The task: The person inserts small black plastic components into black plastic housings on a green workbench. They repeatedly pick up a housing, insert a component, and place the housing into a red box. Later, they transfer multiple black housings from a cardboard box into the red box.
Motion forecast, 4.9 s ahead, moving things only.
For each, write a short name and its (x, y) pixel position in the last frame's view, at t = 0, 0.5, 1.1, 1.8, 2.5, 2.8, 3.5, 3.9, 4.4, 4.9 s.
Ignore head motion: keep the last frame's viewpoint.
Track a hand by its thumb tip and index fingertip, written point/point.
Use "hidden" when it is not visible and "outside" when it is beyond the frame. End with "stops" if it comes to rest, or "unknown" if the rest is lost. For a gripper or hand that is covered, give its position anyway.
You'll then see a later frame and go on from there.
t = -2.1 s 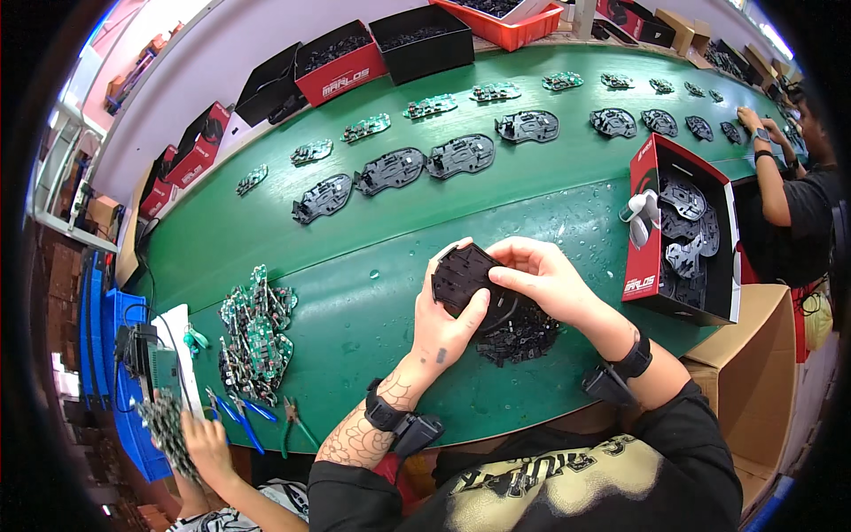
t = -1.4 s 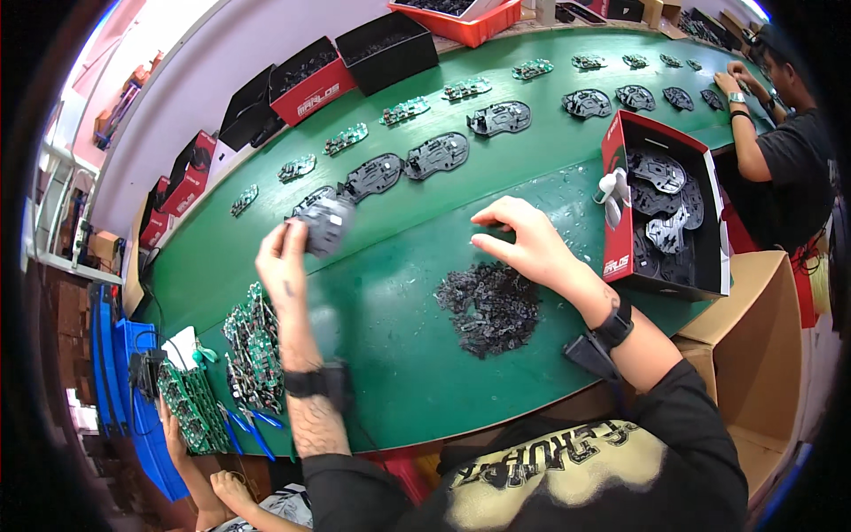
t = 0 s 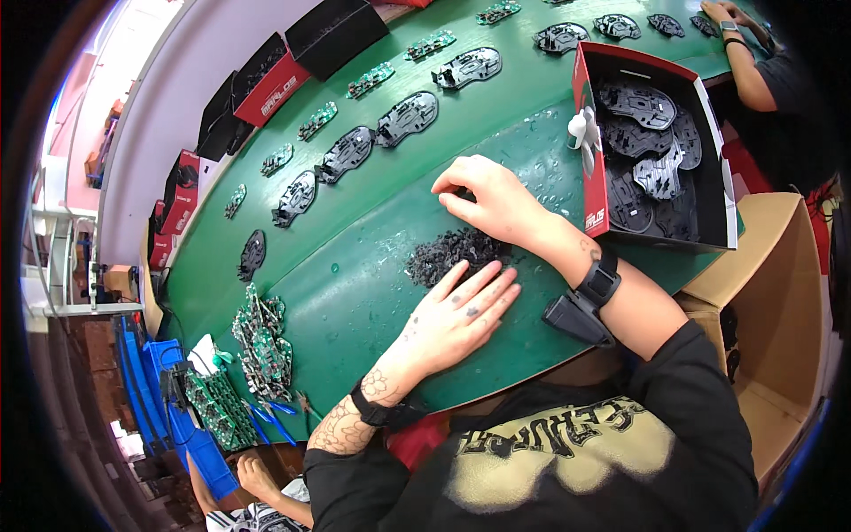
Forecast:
black plastic mouse housing: (660, 173) (660, 173) (660, 173) (660, 173) (660, 173) (660, 173) (647, 183) (404, 231) (333, 286) (338, 263)
pile of small black plastic components: (455, 259) (434, 284) (430, 265) (443, 275) (446, 280) (419, 291) stops
left hand: (490, 324)/(515, 288) (450, 337)/(401, 274) (495, 309)/(495, 259) (463, 295)/(428, 230) (459, 311)/(406, 249) (439, 324)/(415, 285) (636, 219)/(647, 205) (377, 208)/(341, 150) (327, 267)/(326, 211) (330, 241)/(339, 225)
right hand: (447, 199)/(446, 192) (423, 227)/(409, 206) (433, 181)/(425, 176) (416, 206)/(401, 191) (408, 236)/(395, 215) (424, 246)/(429, 236) (416, 256)/(417, 245) (415, 232)/(409, 220) (404, 229)/(412, 230) (411, 225)/(416, 226)

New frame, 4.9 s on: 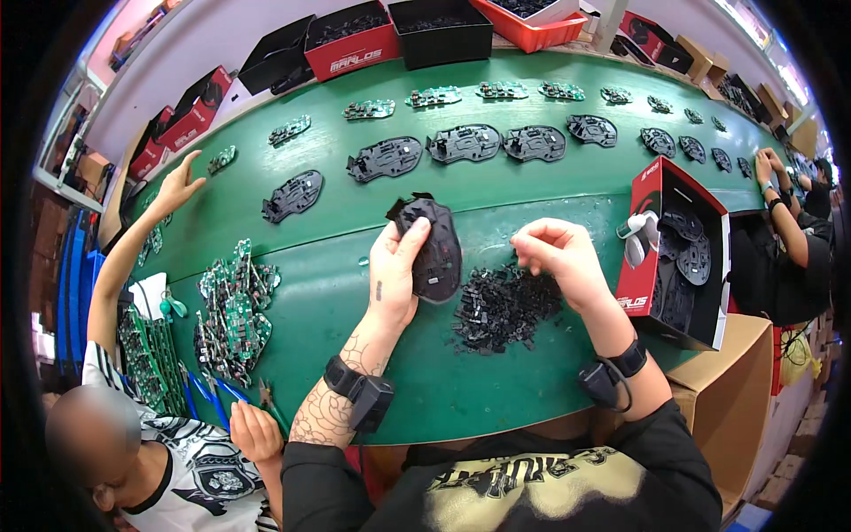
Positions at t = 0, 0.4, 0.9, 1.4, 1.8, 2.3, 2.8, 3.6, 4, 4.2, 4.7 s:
black plastic mouse housing: (429, 249) (439, 239) (449, 248) (450, 253) (449, 255) (446, 246) (434, 242) (454, 259) (460, 262) (453, 266) (253, 187)
left hand: (422, 221)/(430, 210) (426, 229)/(434, 211) (441, 239)/(440, 215) (447, 245)/(443, 223) (449, 247)/(444, 225) (440, 240)/(434, 221) (435, 243)/(422, 216) (462, 269)/(443, 211) (456, 266)/(430, 213) (434, 246)/(419, 216) (238, 186)/(229, 193)
right hand: (519, 241)/(518, 244) (514, 245)/(515, 235) (495, 262)/(488, 258) (485, 272)/(484, 264) (483, 273)/(489, 267) (492, 258)/(497, 251) (488, 267)/(491, 262) (479, 255)/(480, 232) (481, 252)/(473, 227) (474, 256)/(471, 226) (480, 266)/(483, 259)

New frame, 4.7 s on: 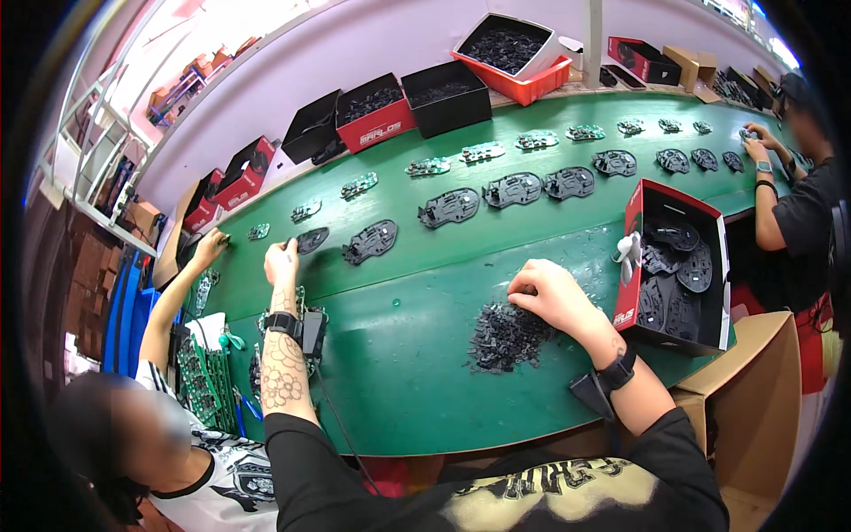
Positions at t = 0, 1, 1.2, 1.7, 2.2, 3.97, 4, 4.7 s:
black plastic mouse housing: (672, 234) (672, 234) (669, 232) (635, 207) (445, 281) (436, 292) (435, 292) (405, 286)
left hand: (295, 241)/(286, 247) (643, 269)/(646, 256) (652, 273)/(655, 268) (621, 242)/(626, 244) (446, 295)/(440, 265) (446, 302)/(434, 268) (445, 302)/(433, 268) (405, 290)/(393, 262)
right hand: (514, 300)/(518, 294) (500, 282)/(495, 273) (502, 281)/(500, 275) (508, 275)/(506, 265) (490, 294)/(487, 285) (471, 308)/(473, 300) (470, 308)/(473, 300) (465, 322)/(468, 315)

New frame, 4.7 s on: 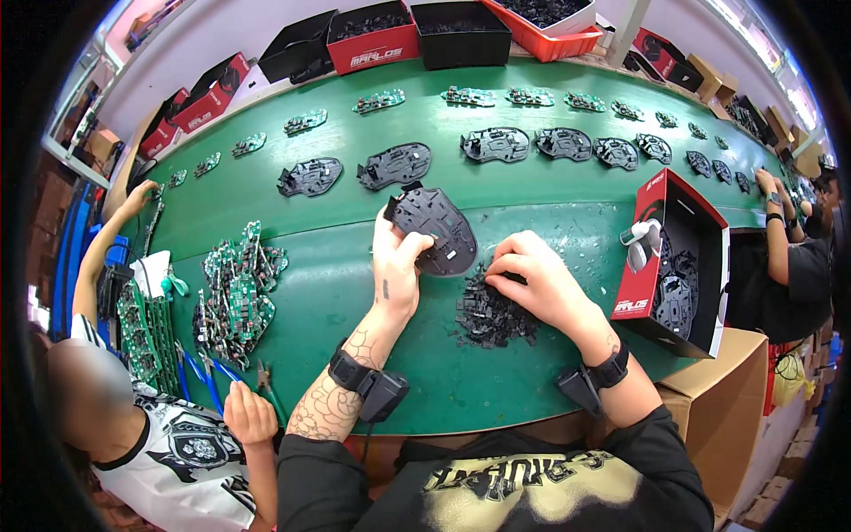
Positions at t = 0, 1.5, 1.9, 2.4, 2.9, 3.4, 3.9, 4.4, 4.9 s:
black plastic mouse housing: (433, 230) (462, 257) (460, 260) (461, 261) (459, 262) (455, 258) (270, 167) (255, 186) (258, 185)
left hand: (423, 235)/(408, 198) (453, 260)/(432, 211) (451, 263)/(431, 217) (454, 270)/(437, 226) (456, 273)/(436, 233) (446, 266)/(425, 224) (261, 173)/(248, 159) (244, 192)/(223, 195) (555, 228)/(574, 198)
right hand: (493, 285)/(497, 276) (504, 241)/(492, 234) (496, 245)/(489, 232) (490, 249)/(487, 240) (479, 244)/(482, 238) (466, 235)/(463, 226) (457, 224)/(459, 216) (441, 232)/(440, 226) (459, 213)/(467, 205)

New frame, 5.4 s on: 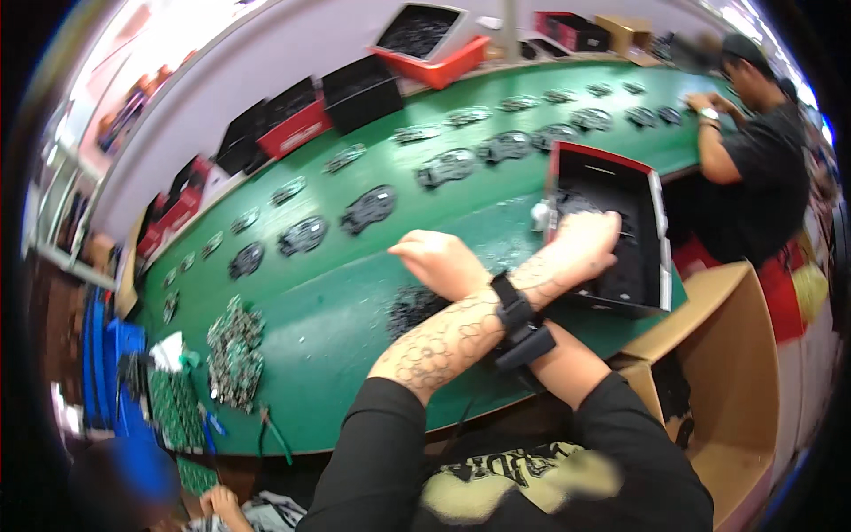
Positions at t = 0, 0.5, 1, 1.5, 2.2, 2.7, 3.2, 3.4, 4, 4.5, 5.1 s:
black plastic mouse housing: (580, 213) (376, 244) (379, 276) (379, 277) (357, 269) (364, 277) (361, 281) (362, 281) (368, 288) (365, 289) (220, 281)
left hand: (610, 263)/(604, 233) (360, 233)/(358, 219) (366, 263)/(357, 248) (367, 266)/(358, 252) (338, 261)/(335, 250) (352, 265)/(345, 250) (355, 270)/(346, 253) (355, 272)/(345, 256) (366, 277)/(355, 258) (355, 275)/(344, 254) (225, 275)/(217, 286)
right hand: (406, 259)/(398, 251) (417, 234)/(412, 229) (407, 286)/(403, 278) (404, 286)/(400, 279) (422, 305)/(429, 295) (400, 266)/(403, 268) (404, 259)/(402, 246) (395, 260)/(395, 257) (385, 280)/(390, 266) (385, 276)/(386, 267) (397, 297)/(401, 294)

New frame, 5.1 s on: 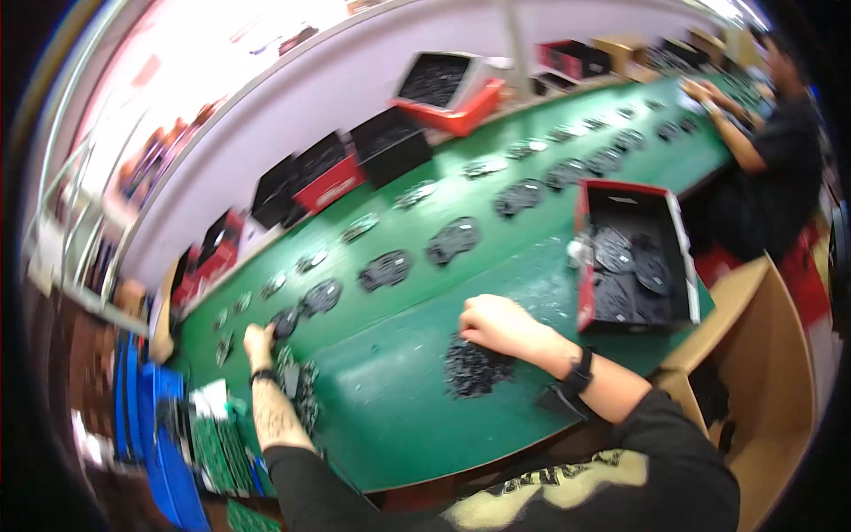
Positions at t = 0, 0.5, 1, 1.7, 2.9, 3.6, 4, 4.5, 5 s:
black plastic mouse housing: (285, 322) (308, 313) stops
black plastic mouse housing: (612, 250) (612, 250) (633, 249) (432, 313) (450, 330) (420, 314) (424, 317) (441, 319) (460, 326)
left hand: (290, 316)/(280, 326) (518, 261)/(520, 240) (628, 270)/(628, 266) (417, 303)/(414, 292) (430, 314)/(428, 306) (393, 308)/(394, 301) (401, 313)/(386, 292) (424, 320)/(401, 297) (449, 332)/(424, 308)
right hand: (480, 331)/(483, 328) (465, 337)/(465, 329) (465, 318)/(460, 311) (469, 312)/(463, 306) (461, 336)/(460, 325) (469, 351)/(464, 343) (467, 318)/(457, 310) (465, 305)/(463, 296) (460, 315)/(459, 302)

